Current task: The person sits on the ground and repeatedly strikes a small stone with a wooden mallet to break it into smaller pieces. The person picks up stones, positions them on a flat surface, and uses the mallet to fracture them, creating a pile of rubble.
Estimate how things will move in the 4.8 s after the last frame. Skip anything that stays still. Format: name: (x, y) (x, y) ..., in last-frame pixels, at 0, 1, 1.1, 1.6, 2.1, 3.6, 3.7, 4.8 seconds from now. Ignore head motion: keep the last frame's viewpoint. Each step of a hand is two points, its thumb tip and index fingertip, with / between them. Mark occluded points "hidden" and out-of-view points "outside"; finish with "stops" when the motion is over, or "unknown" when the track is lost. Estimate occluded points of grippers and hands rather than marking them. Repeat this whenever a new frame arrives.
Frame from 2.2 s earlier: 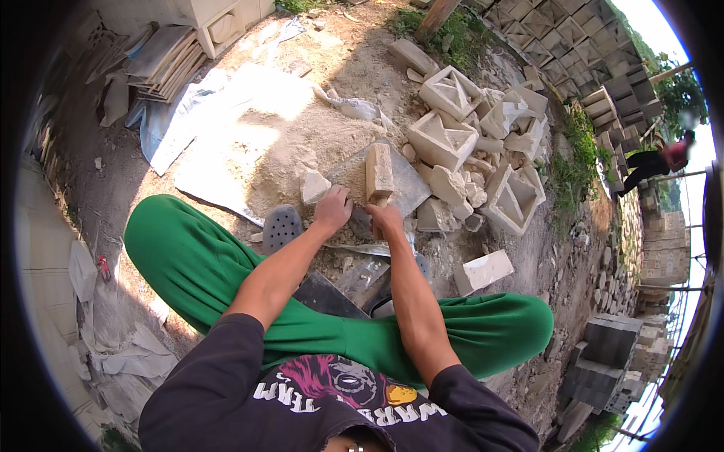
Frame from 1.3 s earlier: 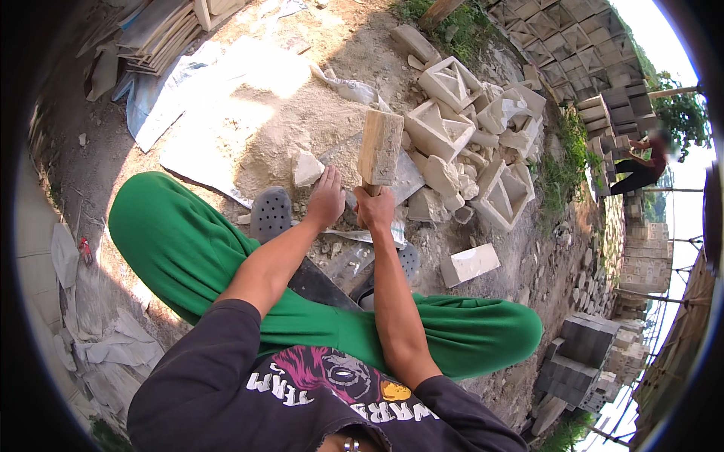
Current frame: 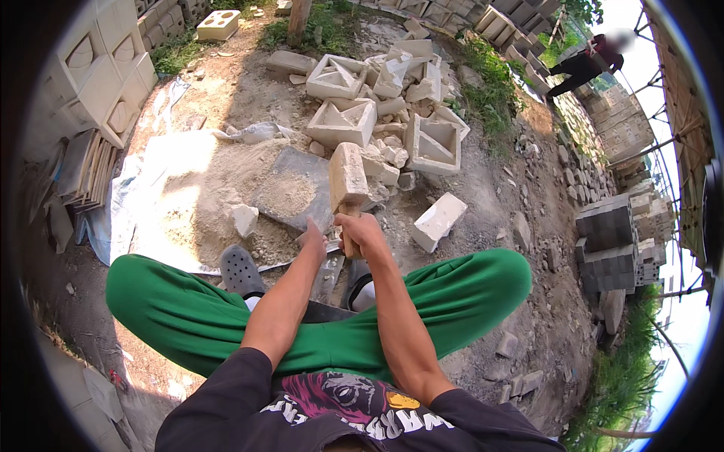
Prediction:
wooden mallet: (350, 183) (359, 191) (349, 184) (317, 182) (328, 182) (351, 195) (350, 194) (344, 198)
gray square tile: (299, 190) (287, 159) (283, 156) (253, 160) (270, 157) (300, 196) stops
left hand: (309, 214)/(315, 231) (277, 172)/(279, 174) (269, 170)/(271, 171) (235, 177)/(238, 181) (261, 174)/(263, 177) (304, 232)/(300, 237) (304, 232)/(300, 236) (250, 216)/(239, 230)
right hand: (337, 223)/(343, 232) (337, 218)/(339, 227) (330, 215)/(333, 224) (297, 220)/(299, 224) (310, 219)/(315, 224) (328, 223)/(330, 230) stops

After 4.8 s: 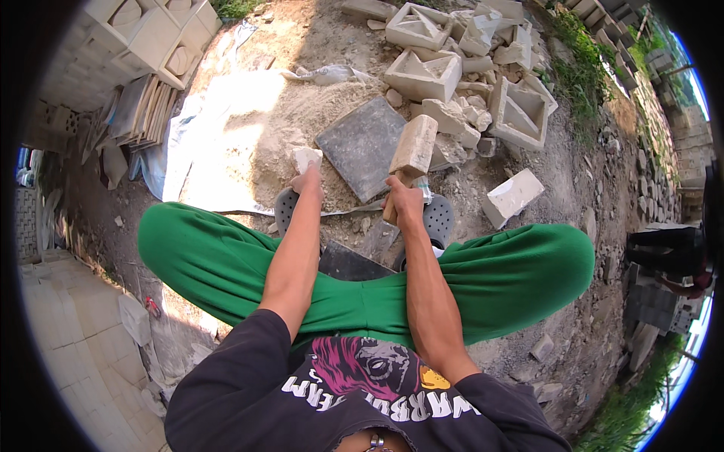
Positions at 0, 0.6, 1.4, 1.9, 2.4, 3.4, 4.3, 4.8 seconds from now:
wooden mallet: (412, 153) (400, 150) (401, 159) (386, 144) (373, 115) (419, 87) (396, 156) (395, 159)
small white stone chunk: (307, 158) (297, 150) (346, 154) (349, 146) (348, 147) (349, 143) (343, 147) (308, 161)
left hand: (311, 160)/(297, 174) (306, 151)/(303, 160) (336, 147)/(331, 146) (342, 144)/(335, 142) (342, 152)/(336, 150) (342, 144)/(337, 146) (339, 151)/(330, 152) (303, 164)/(297, 170)
right hand: (388, 180)/(389, 189) (383, 181)/(385, 191) (381, 188)/(384, 200) (371, 182)/(377, 186) (365, 161)/(374, 163) (370, 143)/(375, 141) (382, 192)/(386, 196) (371, 189)/(374, 194)

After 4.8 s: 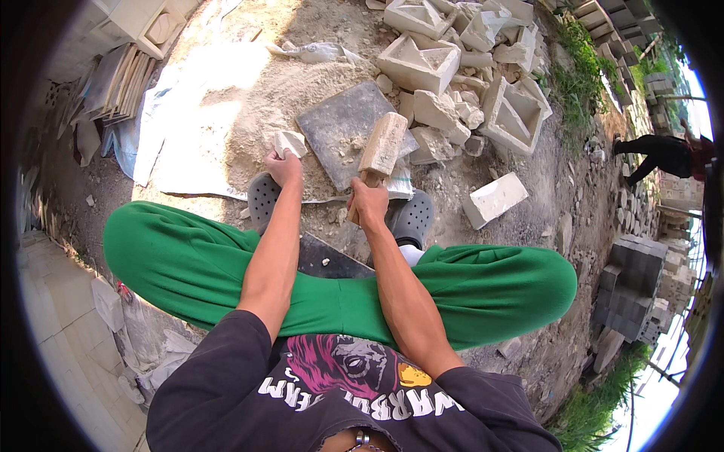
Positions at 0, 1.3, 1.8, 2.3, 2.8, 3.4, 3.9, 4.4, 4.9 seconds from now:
wooden mallet: (381, 150) (380, 109) (375, 133) (373, 109) (378, 127) (373, 132) (370, 95) (347, 124) (354, 132)
left hand: (284, 146)/(277, 151) (335, 132)/(334, 125) (330, 183)/(322, 181) (334, 255)/(335, 252) (327, 237)/(324, 231) (327, 143)/(331, 135) (321, 134)/(325, 118) (307, 139)/(310, 129) (316, 148)/(316, 138)
right hand: (353, 180)/(356, 185) (357, 154)/(363, 158) (357, 171)/(362, 176) (354, 151)/(359, 159) (356, 163)/(358, 171) (355, 168)/(359, 178) (351, 145)/(355, 151) (342, 165)/(351, 173) (349, 172)/(356, 179)

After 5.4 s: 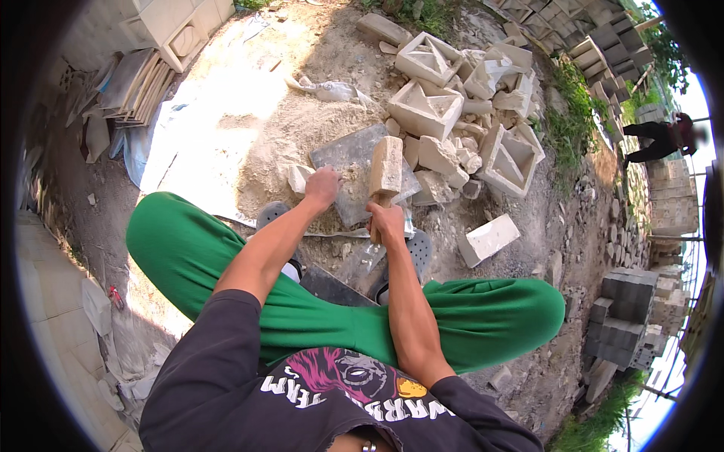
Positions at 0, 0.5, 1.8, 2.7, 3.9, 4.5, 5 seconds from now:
wooden mallet: (386, 173) (369, 157) (365, 176) (373, 154) (397, 178) stops
left hand: (342, 183)/(339, 181) (343, 179)/(337, 175) (343, 179)/(340, 172) (338, 171)/(339, 165) (343, 187)/(348, 171) (344, 218)/(351, 198) (348, 201)/(336, 176)
right hand: (368, 206)/(371, 212) (356, 196)/(361, 201) (359, 211)/(368, 219) (356, 195)/(361, 200) (379, 208)/(381, 215) (374, 209)/(375, 217) (372, 209)/(374, 216)

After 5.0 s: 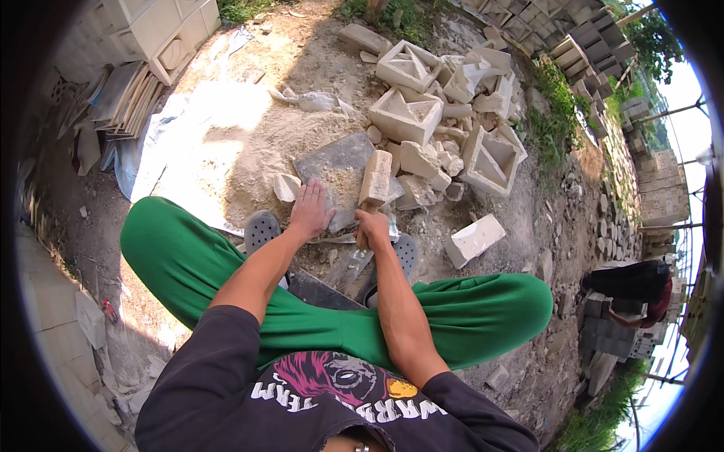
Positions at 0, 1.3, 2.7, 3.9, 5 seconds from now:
wooden mallet: (374, 184) (358, 175) (381, 183) (350, 172) (344, 185)
left hand: (332, 208)/(319, 184) (323, 196)/(315, 176) (342, 215)/(334, 187) (324, 197)/(324, 181) (314, 190)/(309, 178)
right hand: (356, 215)/(358, 222) (346, 210)/(353, 217) (364, 215)/(367, 221) (341, 206)/(348, 211) (338, 222)/(347, 227)

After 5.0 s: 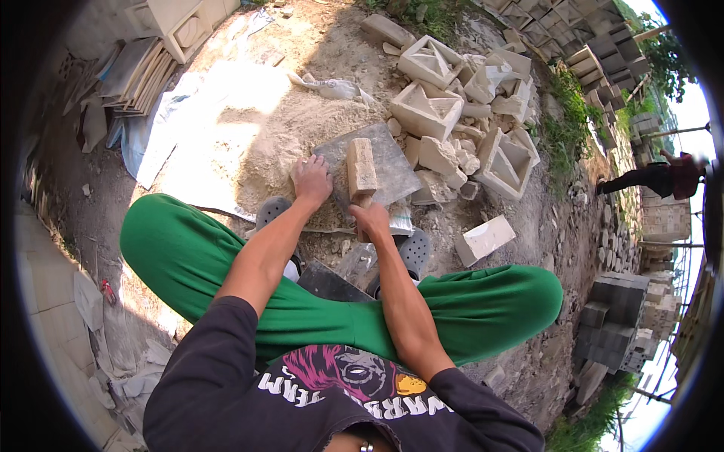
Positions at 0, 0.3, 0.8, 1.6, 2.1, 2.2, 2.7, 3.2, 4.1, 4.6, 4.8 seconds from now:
wooden mallet: (361, 173) (376, 156) (370, 151) (358, 166) (399, 167) (407, 162) (423, 147) (370, 141) (391, 172) (383, 172) (378, 172)
gray square tile: (364, 171) (364, 171) (364, 171) (364, 171) (357, 164) (360, 160) (360, 119) (322, 115) (362, 168) (375, 171) (375, 171)
left hand: (330, 176)/(326, 164) (329, 176)/(325, 161) (330, 180)/(326, 165) (326, 189)/(321, 171) (339, 187)/(345, 203) (339, 179)/(346, 195) (319, 132)/(326, 140) (291, 125)/(299, 131) (335, 193)/(315, 194) (363, 148)/(351, 132) (318, 168)/(300, 145)
right hand: (353, 209)/(361, 215) (356, 192)/(362, 198) (353, 188)/(360, 193) (349, 201)/(355, 210) (376, 192)/(375, 200) (382, 188)/(381, 196) (380, 172)/(382, 171) (347, 178)/(352, 180) (366, 199)/(367, 206) (360, 198)/(364, 208) (356, 196)/(359, 206)

